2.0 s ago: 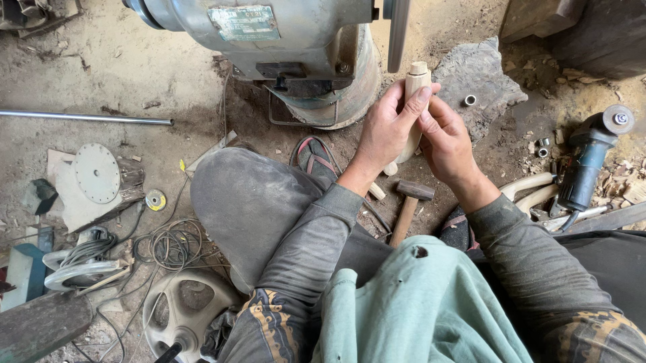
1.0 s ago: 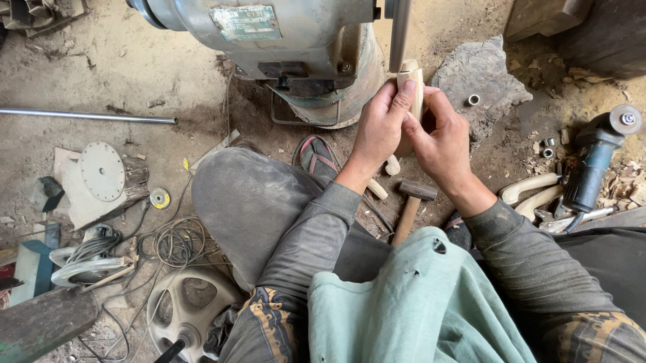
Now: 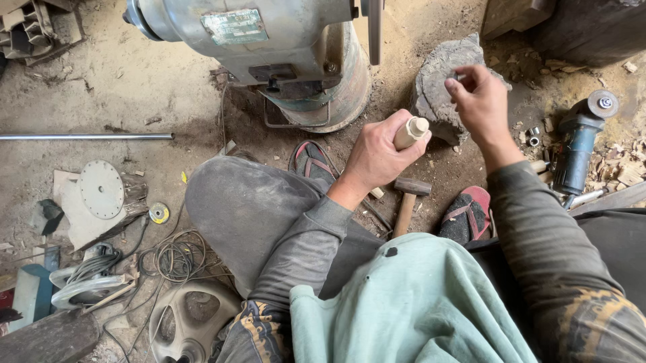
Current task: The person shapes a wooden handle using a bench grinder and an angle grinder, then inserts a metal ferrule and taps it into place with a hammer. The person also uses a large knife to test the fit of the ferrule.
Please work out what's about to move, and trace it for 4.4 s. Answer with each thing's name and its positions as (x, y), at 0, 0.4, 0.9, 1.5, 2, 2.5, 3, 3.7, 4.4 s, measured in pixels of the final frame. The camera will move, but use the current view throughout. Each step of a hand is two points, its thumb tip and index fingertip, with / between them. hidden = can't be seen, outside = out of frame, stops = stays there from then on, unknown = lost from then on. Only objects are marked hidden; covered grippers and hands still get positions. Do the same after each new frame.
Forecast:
pale wooden handle being shaped: (409, 134) (412, 164) (414, 187) (410, 182) (399, 182) (420, 193) (429, 193) (443, 200) (445, 212)
metal ferrule ring: (443, 126) (437, 161) (434, 190) (412, 172) (390, 150) (377, 146) (380, 139) (379, 158) (387, 176)
left hand: (430, 137)/(417, 133) (431, 174)/(416, 157) (442, 205)/(439, 180) (443, 195)/(432, 180) (384, 171)/(409, 135) (372, 154)/(391, 141) (382, 156)/(407, 130) (398, 191)/(399, 148) (396, 206)/(402, 169)
right hand: (447, 82)/(452, 72) (446, 177)/(444, 149) (439, 206)/(445, 174) (438, 208)/(461, 150) (392, 213)/(411, 167) (423, 215)/(433, 170) (450, 210)/(442, 182) (449, 219)/(450, 185) (449, 225)/(450, 193)

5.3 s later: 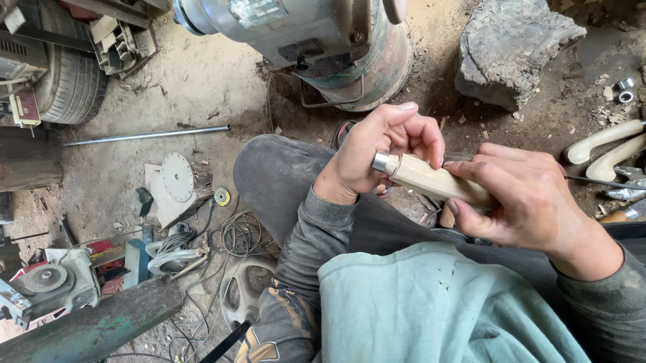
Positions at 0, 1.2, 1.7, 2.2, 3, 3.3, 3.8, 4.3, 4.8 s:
pale wooden handle being shaped: (442, 184) (433, 150) (445, 104) (459, 87) (460, 82) (476, 61) (502, 45) stops
metal ferrule ring: (383, 161) (401, 107) (439, 59) (469, 41) (469, 69) (486, 45) (513, 32) hidden hidden
hammer with wooden handle: (448, 214) (448, 214) (448, 214) (448, 214) (449, 169) (467, 157) (587, 6) outside (491, 6)
left hand: (408, 99)/(436, 160) (329, 82)/(396, 119) (243, 56)/(249, 39) (308, 84)/(308, 76) (493, 81)/(478, 86) (509, 58)/(493, 67) (537, 41)/(530, 39) (532, 46)/(531, 43) (537, 48)/(536, 42)
right hand: (456, 199)/(455, 167) (444, 166)/(450, 140) (453, 119)/(448, 104) (456, 102)/(463, 82) (439, 183)/(453, 188) (464, 162)/(466, 167) (593, 71)/(610, 66) (535, 56)/(550, 73) (520, 61)/(533, 63)

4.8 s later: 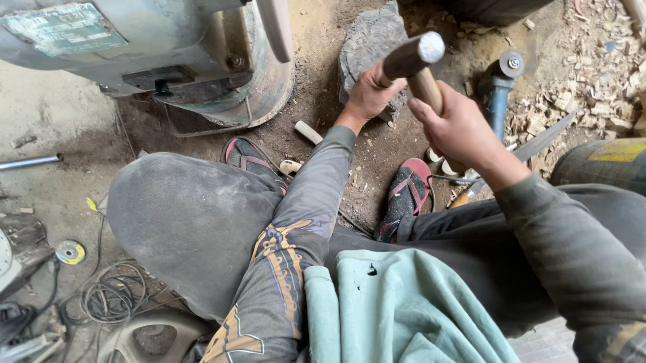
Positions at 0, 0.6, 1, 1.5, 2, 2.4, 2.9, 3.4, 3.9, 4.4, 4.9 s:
pale wooden handle being shaped: (382, 79) (392, 80) (390, 80) (392, 80) (391, 85) (393, 82) (393, 83) (390, 83) (382, 75) (391, 99) (389, 101)
metal ferrule ring: hidden (402, 74) (400, 72) (400, 73) (402, 74) (403, 76) (402, 77) (399, 77) (389, 56) (405, 58) (406, 58)
hammer with wooden handle: (424, 86) (443, 83) (533, 54) (441, 72) (426, 90) (483, 89) (523, 75) (472, 74) (453, 80) (475, 99) (448, 94)
left hand: (407, 83)/(405, 77) (412, 80)/(401, 81) (411, 80)/(394, 86) (410, 82)/(397, 87) (410, 84)/(404, 80) (413, 83)/(401, 85) (413, 80)/(394, 87) (411, 80)/(394, 86) (406, 77)/(394, 67) (402, 80)/(409, 72) (398, 78)/(400, 73)
right hand: (409, 103)/(416, 103) (424, 95)/(434, 99) (512, 89)/(498, 98) (435, 90)/(439, 106) (419, 95)/(430, 109) (456, 92)/(452, 84) (492, 86)/(484, 95) (461, 90)/(457, 100) (445, 84)/(446, 108) (468, 82)/(458, 106) (435, 117)/(439, 125)

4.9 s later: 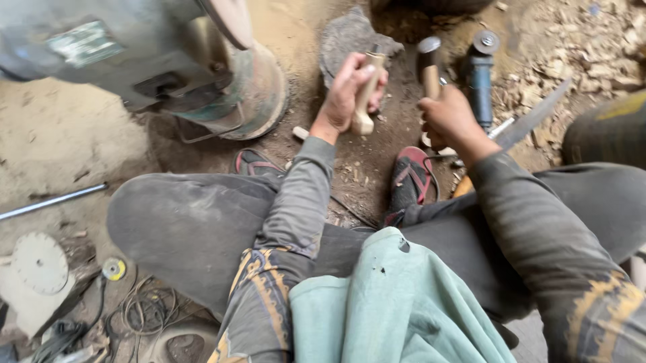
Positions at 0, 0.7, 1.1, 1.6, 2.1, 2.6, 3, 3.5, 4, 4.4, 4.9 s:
pale wooden handle being shaped: (366, 93) (347, 105) (342, 109) (341, 112) (385, 101) (429, 150) (431, 151) (382, 127) (360, 118) stops
metal ferrule ring: (376, 50) (365, 86) (365, 88) (364, 101) (396, 74) (443, 125) (449, 128) (402, 110) (380, 104) hidden hidden
hammer with wooden handle: (431, 81) (409, 136) stops
blue angle grinder: (480, 86) (480, 86) (480, 86) (472, 88) (467, 87) (477, 197) (499, 195) (408, 144) (331, 128) (334, 128) (324, 127)
left hand: (370, 69)/(375, 65) (359, 99)/(354, 110) (353, 98)/(350, 113) (355, 114)/(344, 112) (402, 110)/(392, 120) (458, 174)/(451, 152) (453, 173)/(446, 168) (395, 131)/(375, 129) (359, 116)/(356, 121) stops
right hand: (423, 106)/(428, 113) (469, 90)/(474, 92) (503, 169)/(515, 178) (459, 116)/(472, 112) (521, 77)/(520, 62) (575, 106)/(501, 78) (574, 102)/(511, 78) (511, 80)/(473, 77) (425, 107)/(426, 126) (421, 109)/(429, 126) (417, 107)/(425, 125)

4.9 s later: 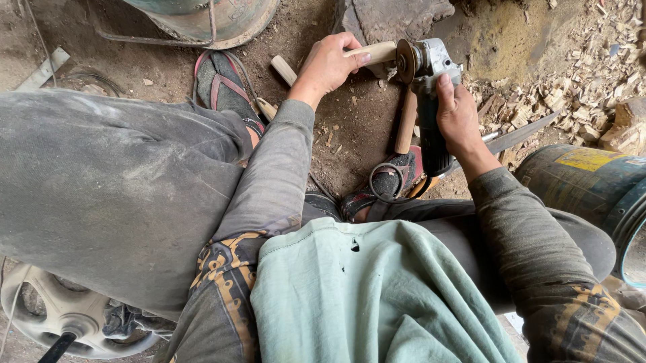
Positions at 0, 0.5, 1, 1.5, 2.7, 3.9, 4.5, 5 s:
right hand: (446, 77)/(435, 99) (444, 73)/(435, 94) (452, 73)/(433, 94) (444, 76)/(432, 95) (448, 78)/(436, 98) (454, 65)/(427, 81) (440, 72)/(431, 93) (441, 65)/(430, 89)

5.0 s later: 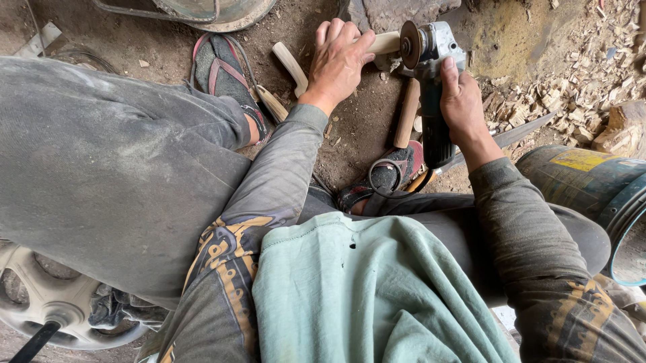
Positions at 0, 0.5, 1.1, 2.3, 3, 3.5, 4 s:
pale wooden handle being shaped: (373, 44) (372, 47) (370, 43) (370, 43) (372, 49) (388, 38) (409, 66)
metal ferrule ring: hidden (406, 39) hidden hidden hidden (404, 4) (444, 16)
blue angle grinder: (436, 91) (449, 84) (442, 98) (436, 95) (441, 83) (528, 72) (541, 106)
left hand: (375, 53)/(371, 41) (373, 51)/(368, 40) (374, 48)/(371, 37) (367, 54)/(373, 44) (361, 54)/(376, 50) (389, 56)/(389, 2) (434, 51)/(439, 1)
right hand: (451, 62)/(437, 85) (474, 51)/(440, 67) (451, 62)/(440, 85) (450, 61)/(434, 83) (449, 48)/(432, 74) (530, 65)/(480, 58) (461, 74)/(448, 87)

